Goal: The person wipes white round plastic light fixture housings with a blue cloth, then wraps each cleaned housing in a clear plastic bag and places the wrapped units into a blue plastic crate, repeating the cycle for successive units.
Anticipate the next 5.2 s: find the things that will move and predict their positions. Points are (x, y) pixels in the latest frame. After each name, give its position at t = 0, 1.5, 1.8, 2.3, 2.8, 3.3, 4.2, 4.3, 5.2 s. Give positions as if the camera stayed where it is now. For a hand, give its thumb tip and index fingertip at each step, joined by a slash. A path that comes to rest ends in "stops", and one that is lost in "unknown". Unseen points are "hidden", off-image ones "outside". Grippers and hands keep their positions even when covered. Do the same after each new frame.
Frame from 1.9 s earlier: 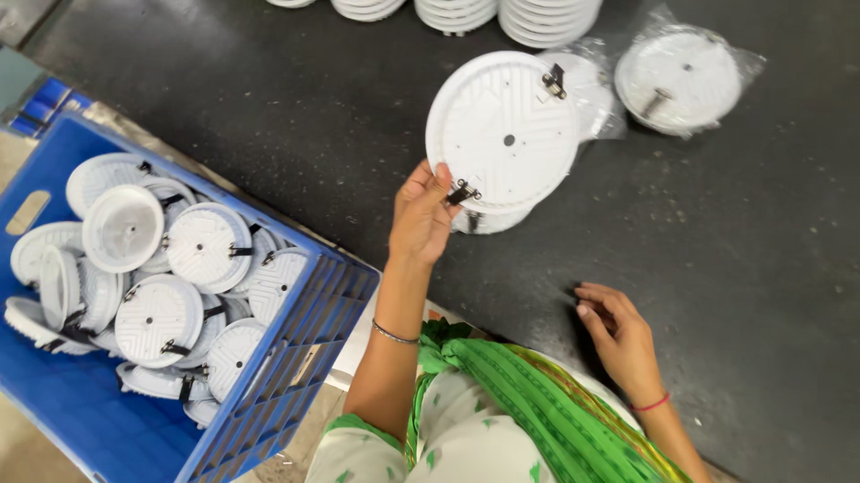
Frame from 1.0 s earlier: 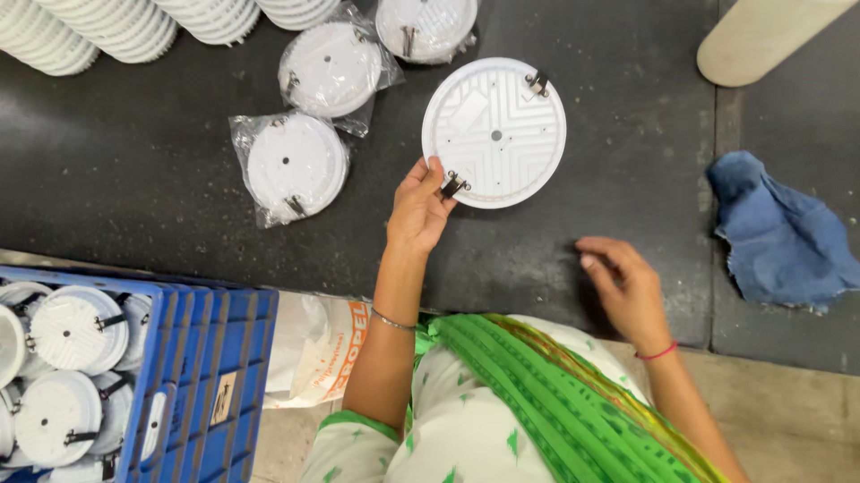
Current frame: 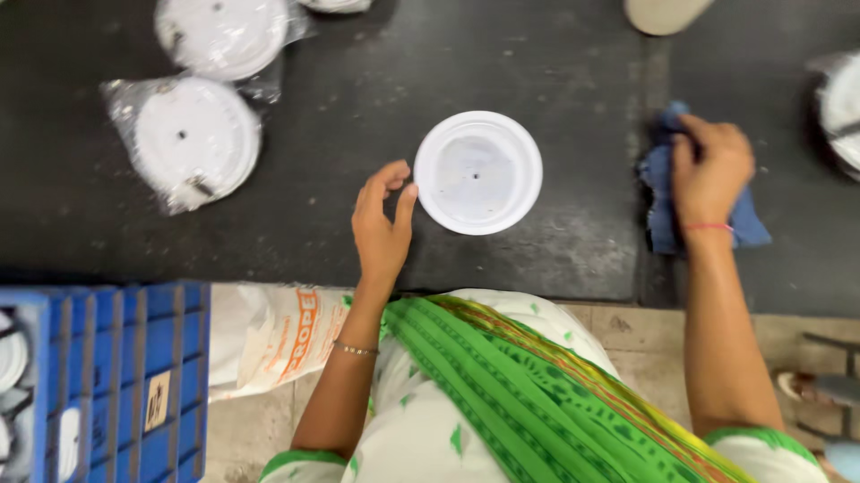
blue cloth: (692, 188) (530, 189) (528, 193) (584, 272) (613, 182) (546, 284) (622, 209) stops
white sack with orange print: (275, 335) (275, 335) (275, 335) (275, 335) (275, 335) (275, 335) (275, 335) (275, 335) (365, 337)
left hand: (414, 188)/(403, 168) (462, 173)/(458, 141) (437, 164)/(454, 137) (448, 158)/(446, 135) (441, 154)/(440, 134) (432, 147)/(437, 130) (313, 320)/(276, 314) (307, 318)/(244, 320) (332, 342)/(317, 343)
right hand: (679, 142)/(681, 123) (468, 169)/(445, 134) (463, 180)/(430, 155) (533, 271)/(503, 226) (544, 166)/(528, 138) (477, 280)/(452, 245) (411, 302)/(395, 299) (380, 366)/(364, 362) (412, 306)/(397, 288)

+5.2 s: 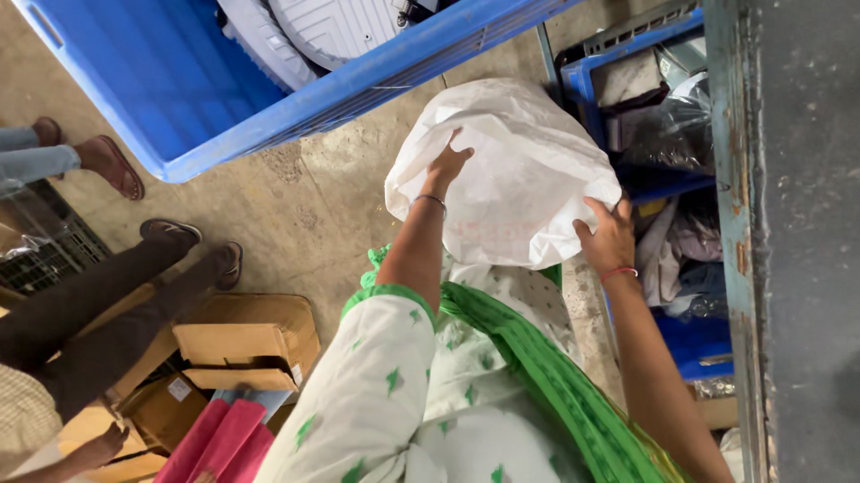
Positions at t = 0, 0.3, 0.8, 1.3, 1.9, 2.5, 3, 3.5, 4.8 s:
clear plastic bag: hidden hidden hidden (559, 191) (823, 254) outside (849, 375) (827, 205) (792, 186)
white sack with orange print: (503, 174) (504, 160) (508, 174) (522, 110) stops
left hand: (485, 142)/(470, 118) (482, 162)/(475, 145) (511, 171)/(487, 141) (518, 234)/(532, 190) (742, 294)/(824, 306) (762, 439)/(786, 467) outside (829, 72)/(799, 53) (855, 230)/outside
right hand: (574, 224)/(587, 197) (577, 220)/(582, 199) (586, 250)/(592, 231) (560, 215)/(602, 182) (734, 302)/(773, 282) outside (814, 360)/outside (720, 303)/outside (827, 407)/outside

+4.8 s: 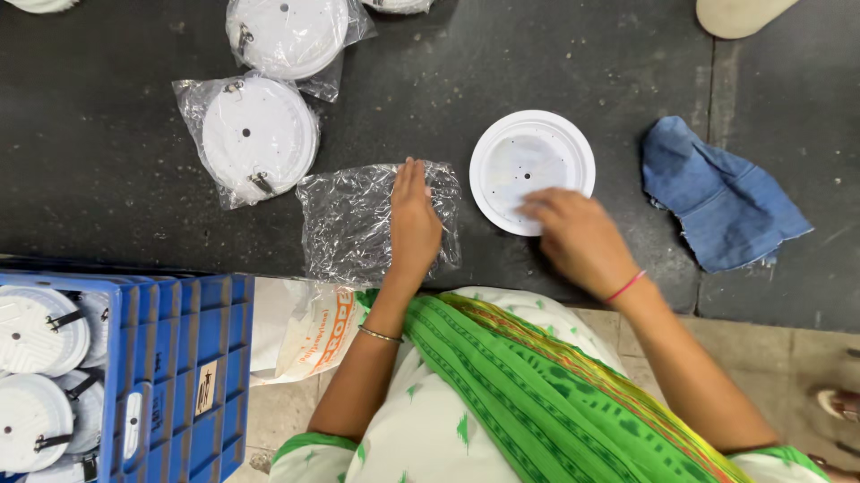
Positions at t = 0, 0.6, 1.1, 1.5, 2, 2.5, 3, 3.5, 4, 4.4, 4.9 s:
white round light housing: (532, 172) (608, 140) (557, 200) (540, 196) (501, 155) (496, 150) (498, 144) (537, 161) (572, 250) (580, 254) (587, 264)
clear plastic bag: (376, 221) (400, 204) (443, 167) (476, 149) (494, 158) (502, 161) (509, 159) (541, 139) (576, 196) (565, 216) (572, 227)
left hand: (426, 188)/(419, 163) (450, 156)/(442, 131) (535, 161)/(525, 133) (573, 178)/(572, 147) (603, 197)/(604, 161) (518, 236)/(490, 140) (516, 220)/(550, 181) (506, 167)/(510, 161) (531, 163)/(536, 162) (550, 160)/(555, 162) (561, 176)/(560, 170)
right hand: (547, 239)/(525, 208) (641, 181)/(639, 154) (594, 236)/(582, 211) (572, 233)/(565, 206) (554, 179)/(509, 182) (527, 196)/(530, 222) (588, 248)/(584, 253) (635, 200)/(627, 189) (597, 206)/(575, 203) (601, 230)/(572, 203) (589, 237)/(591, 230)

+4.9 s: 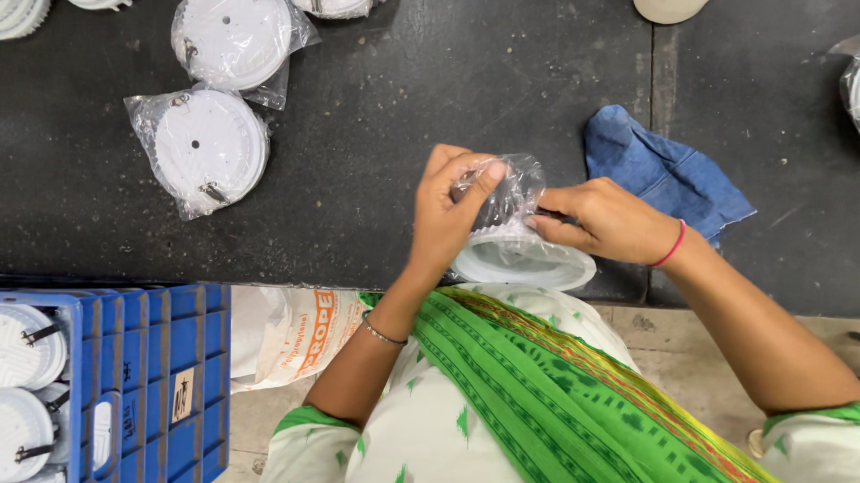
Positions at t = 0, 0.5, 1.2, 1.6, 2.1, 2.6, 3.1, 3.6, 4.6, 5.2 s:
white round light housing: (523, 258) (534, 259) (532, 255) (536, 258) (521, 262) (309, 213) (415, 134) (398, 159) (251, 145) (251, 145)
clear plastic bag: (516, 221) (531, 232) (532, 242) (535, 246) (517, 259) (299, 207) (407, 136) (392, 161) (247, 151) (247, 151)
white housings wrapped in plastic: (208, 146) (208, 146) (208, 146) (208, 146) (208, 146) (208, 146) (200, 146) (176, 112) (124, 96) (115, 125)
left hand: (497, 171)/(499, 165) (549, 255)/(519, 201) (516, 207)/(525, 209) (524, 245)/(523, 216) (542, 214)/(537, 194) (313, 215)/(365, 193) (307, 165)/(259, 123) (256, 128)/(235, 89) (227, 116)/(201, 77) (326, 329)/(310, 320)
right hand: (534, 230)/(539, 223) (540, 219)/(532, 207) (539, 214)/(533, 206) (545, 208)/(535, 199) (551, 211)/(548, 189) (403, 164)/(395, 159) (480, 106)/(491, 100) (465, 141)/(475, 138) (355, 146)/(362, 125) (337, 228)/(334, 226)

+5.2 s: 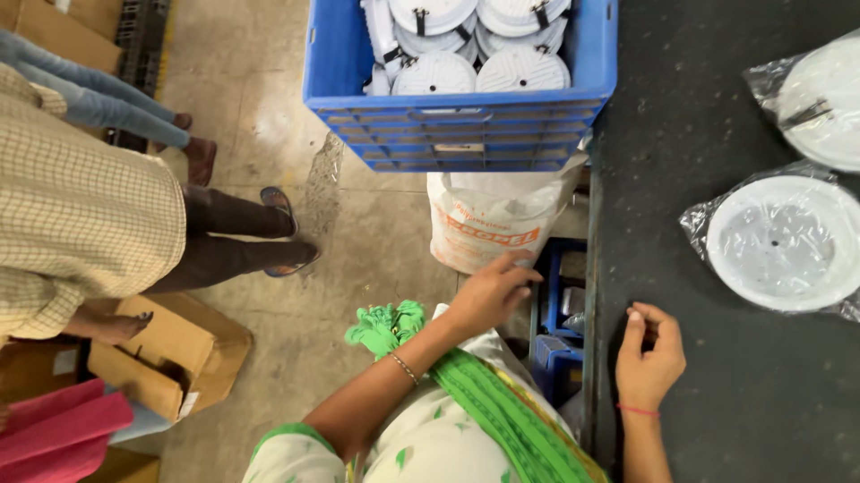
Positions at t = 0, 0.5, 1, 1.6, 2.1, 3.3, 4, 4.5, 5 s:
white round light housing: (433, 11) (433, 11) (433, 11) outside outside (292, 77) (356, 61) (478, 213) (593, 333)
white round light housing: hidden hidden hidden outside outside outside (533, 73) (671, 307) (782, 459)
left hand: (523, 295)/(534, 281) (500, 273)/(513, 260) (353, 76)/(358, 57) (382, 110)/(385, 99) (380, 106)/(382, 85) (250, 75)/(280, 71) (300, 18)/(339, 24) (433, 164)/(459, 165) (562, 266)/(587, 270)
right hand: (637, 314)/(639, 308) (630, 277)/(632, 268) (531, 92)/(534, 85) (461, 72)/(467, 37) (448, 64)/(449, 26) (457, 41)/(464, 33) (580, 154)/(572, 138) (700, 392)/(691, 360) outside

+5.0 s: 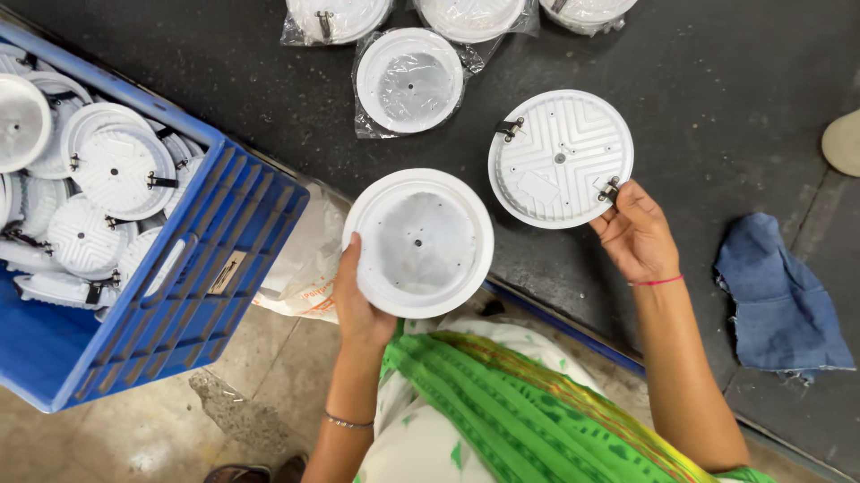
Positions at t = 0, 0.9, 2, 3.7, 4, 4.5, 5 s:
blue cloth: (777, 299) (777, 299) (713, 312) outside outside outside outside
white round light housing: (418, 243) (523, 191) (578, 198) stops
white round light housing: (560, 158) (691, 120) stops
translucent white plastic bottle: (843, 142) (843, 142) (843, 142) outside outside outside outside
left hand: (352, 240)/(373, 221) (476, 150)/(507, 163) (714, 239)/(713, 239) (655, 223)/(661, 214) (666, 230)/(672, 223) (594, 209)/(599, 204) (472, 184)/(455, 164)
right hand: (626, 187)/(607, 183) (637, 215)/(664, 195) (720, 271)/(739, 261) outside outside outside outside

